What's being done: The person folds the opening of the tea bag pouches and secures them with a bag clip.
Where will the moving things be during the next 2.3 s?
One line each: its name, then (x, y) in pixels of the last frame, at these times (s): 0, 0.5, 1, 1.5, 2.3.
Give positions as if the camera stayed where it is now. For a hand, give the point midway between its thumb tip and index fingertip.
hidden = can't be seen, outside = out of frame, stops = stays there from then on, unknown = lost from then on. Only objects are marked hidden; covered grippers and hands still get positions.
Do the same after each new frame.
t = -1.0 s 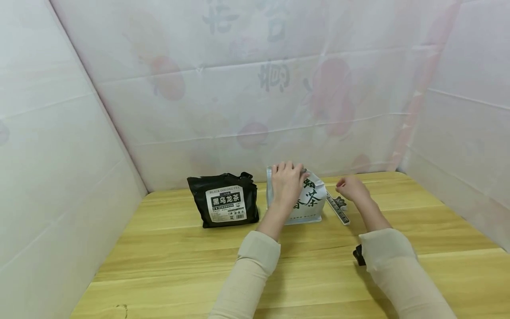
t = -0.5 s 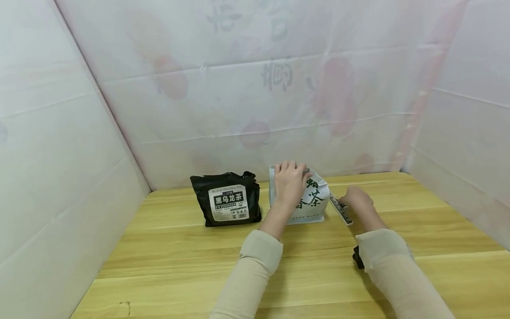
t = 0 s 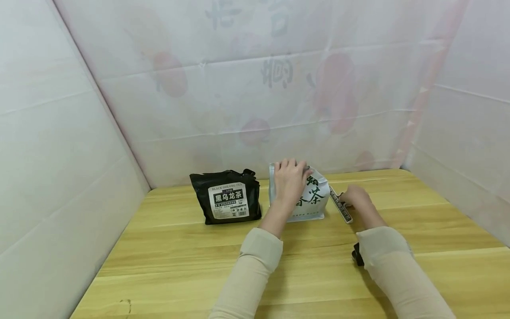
black and white piano-key bag clip: (340, 204) (342, 196) (344, 185) (341, 174) (336, 158)
right hand: (352, 203) (354, 191) (356, 178) (358, 167) (352, 154)

